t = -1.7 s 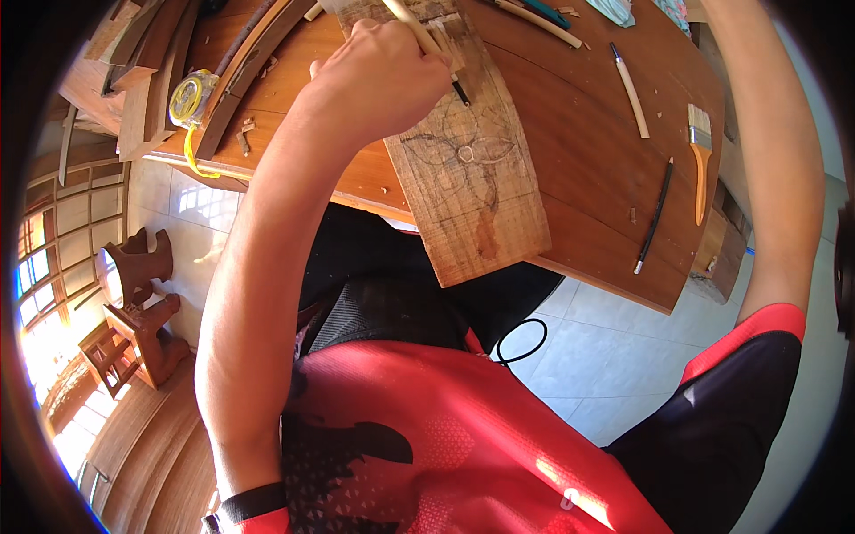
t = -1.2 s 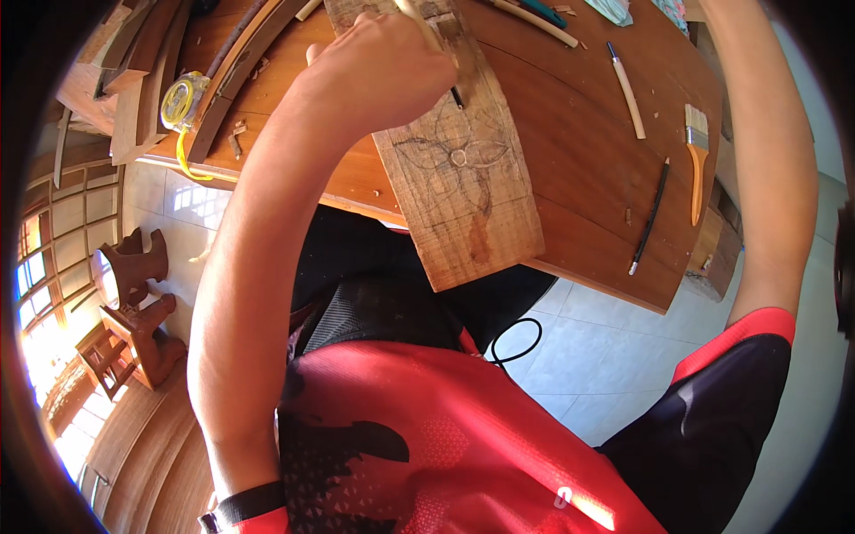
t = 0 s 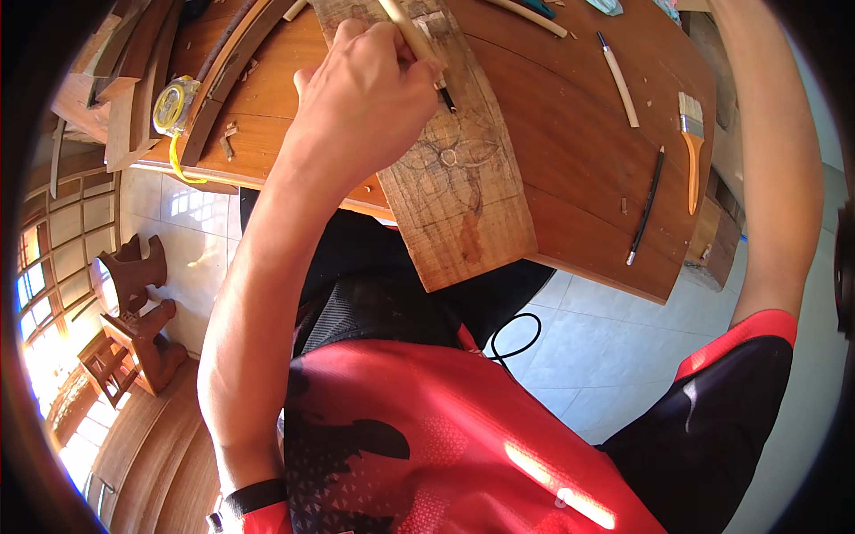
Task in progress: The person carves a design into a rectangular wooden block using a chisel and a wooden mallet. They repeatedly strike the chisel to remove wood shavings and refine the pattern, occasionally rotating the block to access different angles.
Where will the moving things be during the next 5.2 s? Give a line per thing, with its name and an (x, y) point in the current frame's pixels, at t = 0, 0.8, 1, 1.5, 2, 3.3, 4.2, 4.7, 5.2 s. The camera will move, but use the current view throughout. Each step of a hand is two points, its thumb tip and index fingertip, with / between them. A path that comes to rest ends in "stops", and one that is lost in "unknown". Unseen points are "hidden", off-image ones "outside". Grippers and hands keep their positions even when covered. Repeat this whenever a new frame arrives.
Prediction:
wooden-handled carving chisel: (417, 45) (405, 55) (405, 56) (418, 57) (435, 56) (445, 61) (475, 63) (463, 66) (462, 18)
long wooden mallet stick: hidden outside outside outside outside hidden (610, 46) (535, 185) (667, 78)
rectangular wooden block with flower design: (432, 127) (432, 127) (432, 127) (432, 127) (432, 127) (432, 127) (432, 127) (426, 132) (434, 97)
left hand: (425, 60)/(393, 54) (420, 73)/(401, 79) (422, 75)/(404, 81) (428, 76)/(397, 73) (437, 76)/(410, 65) (448, 89)/(427, 69) (470, 92)/(459, 71) (458, 96)/(442, 85) (456, 45)/(449, 32)
right hand: outside outside outside outside outside outside (623, 50)/(609, 47) (505, 273)/(567, 212) (625, 63)/(634, 36)

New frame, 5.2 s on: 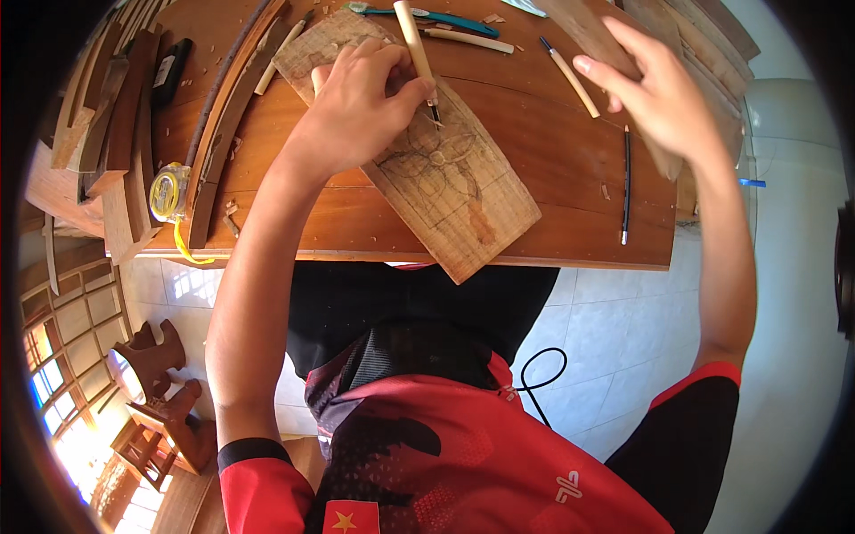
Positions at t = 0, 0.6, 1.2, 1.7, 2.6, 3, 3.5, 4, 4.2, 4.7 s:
wooden-handled carving chisel: (419, 60) (439, 60) (445, 61) (450, 59) (447, 74) (445, 94) (444, 102) (447, 90) stops
long wooden mallet stick: (615, 64) (587, 9) (584, 9) (580, 8) (595, 42) (601, 51) (621, 48) (627, 56) (624, 57) (613, 55)
left hand: (420, 88)/(410, 75) (431, 82)/(419, 72) (440, 99)/(426, 78) (449, 78)/(427, 79) (436, 89)/(421, 93) (451, 89)/(432, 88) (453, 97)/(432, 94) (445, 95)/(421, 91) (441, 94)/(422, 86) (439, 97)/(422, 92)
right hand: (575, 64)/(576, 33) (561, 20)/outside (570, 23)/outside (568, 29)/outside (579, 46)/(576, 20) (584, 53)/(583, 24) (579, 40)/(578, 9) (580, 65)/(577, 40) (586, 64)/(581, 35) (582, 74)/(575, 41)

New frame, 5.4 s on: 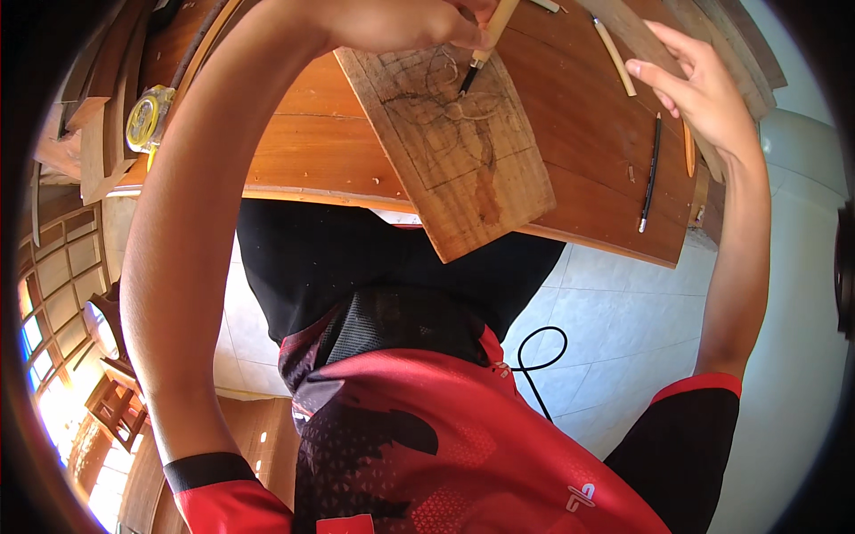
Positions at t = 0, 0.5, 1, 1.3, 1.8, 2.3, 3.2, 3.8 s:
long wooden mallet stick: (649, 48) (671, 48) (641, 61) (632, 63) (641, 53) stops
left hand: (500, 44)/(462, 34) (496, 46)/(464, 31) (482, 42)/(456, 25) (490, 51)/(462, 31) (499, 38)/(461, 40) (481, 52)/(454, 49) (476, 58)/(460, 52) (483, 54)/(471, 44)
right hand: (631, 57)/(631, 20) (639, 58)/(649, 26) (626, 68)/(626, 35) (618, 69)/(617, 39) (631, 59)/(637, 27) (633, 53)/(648, 16) (629, 65)/(633, 28) (627, 53)/(634, 19)

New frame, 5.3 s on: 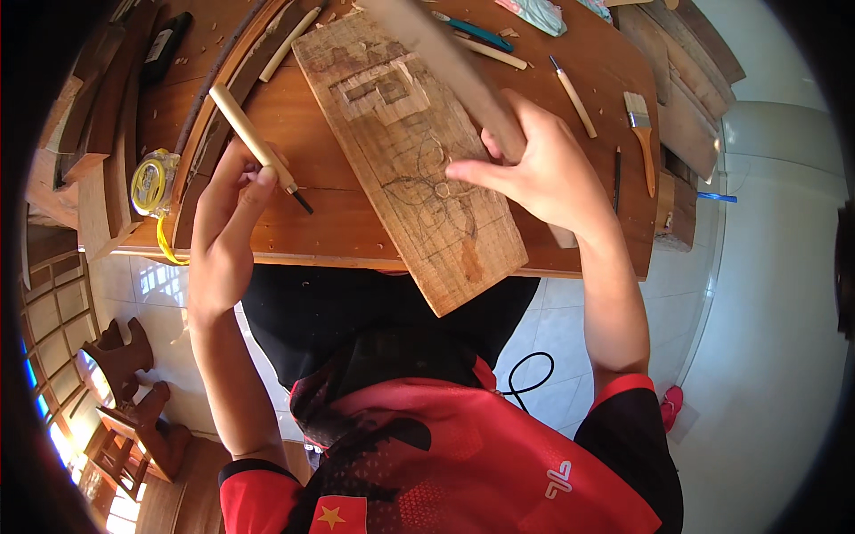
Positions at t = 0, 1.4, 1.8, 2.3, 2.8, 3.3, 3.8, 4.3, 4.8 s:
wooden-handled carving chisel: (259, 147) (556, 180) (578, 190) (575, 205) (550, 180) (517, 140) (522, 158) (425, 38) (406, 59)
long wooden mallet stick: (476, 96) (628, 165) (646, 176) (637, 169) (617, 143) (581, 115) (589, 132) (574, 146) (565, 136)
left hand: (264, 168)/(279, 160) (424, 150)/(439, 92) (426, 253)/(432, 170) (412, 260)/(425, 198) (419, 257)/(400, 215) (416, 112)/(436, 100) (495, 155)/(504, 143) (436, 51)/(417, 46) (418, 80)/(399, 69)
right hand: (460, 147)/(486, 114) (575, 192)/(580, 180) (602, 205)/(604, 189) (605, 211)/(604, 198) (569, 188)/(576, 169) (538, 143)/(535, 135) (530, 165)/(533, 151) (560, 181)/(557, 143) (556, 167)/(542, 140)

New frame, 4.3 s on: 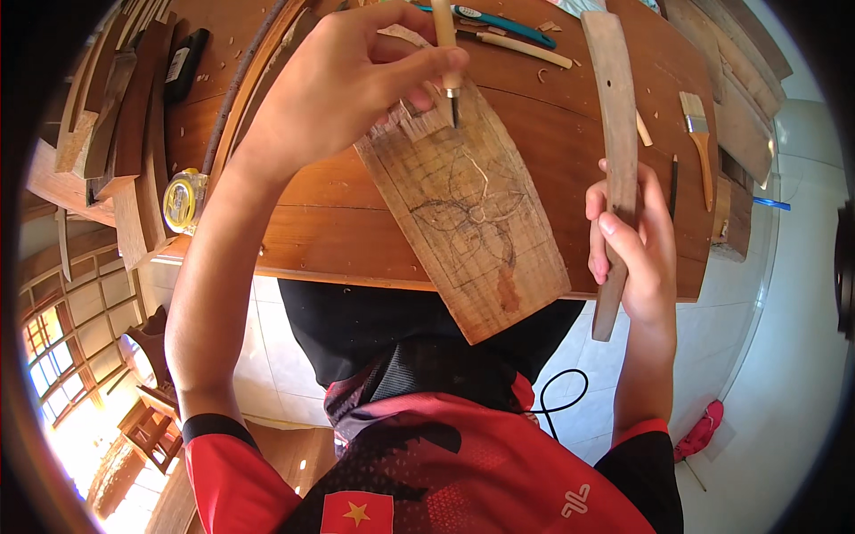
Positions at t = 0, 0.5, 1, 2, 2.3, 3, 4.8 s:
wooden-handled carving chisel: (446, 48) (428, 73) (432, 76) (443, 74) (441, 75) (451, 75) (452, 92)
long wooden mallet stick: (621, 167) (611, 156) (603, 149) (626, 96) (617, 96) (660, 64) (659, 63)
left hand: (458, 64)/(440, 56) (443, 97)/(423, 82) (438, 84)/(423, 63) (462, 71)/(453, 57) (458, 75)/(450, 62) (475, 75)/(456, 77) (472, 87)/(452, 87)
right hand: (604, 208)/(603, 161) (600, 193)/(586, 158) (590, 194)/(583, 153) (592, 55)/(586, 66) (579, 55)/(576, 68) outside (543, 3)/outside

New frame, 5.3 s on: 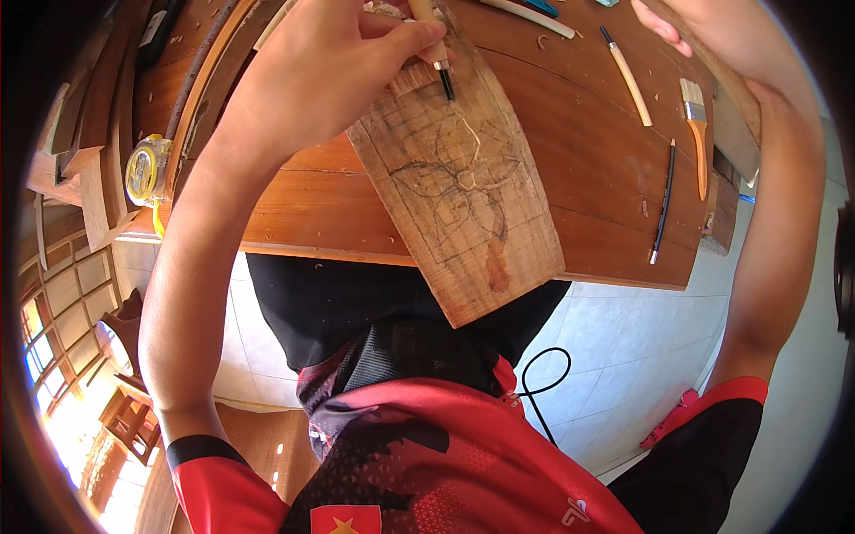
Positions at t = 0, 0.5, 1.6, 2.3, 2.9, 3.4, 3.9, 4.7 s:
wooden-handled carving chisel: (427, 24) (433, 29) (443, 32) (438, 30) (439, 32) (434, 36) (429, 36) (425, 42)
long wooden mallet stick: (704, 56) (707, 62) (707, 63) (704, 45) (708, 33) (714, 36) (719, 21) hidden
left hand: (444, 20)/(439, 17) (454, 25)/(448, 19) (464, 24)/(453, 13) (460, 22)/(449, 12) (465, 21)/(447, 11) (453, 28)/(441, 15) (460, 30)/(445, 17) (437, 54)/(405, 61)

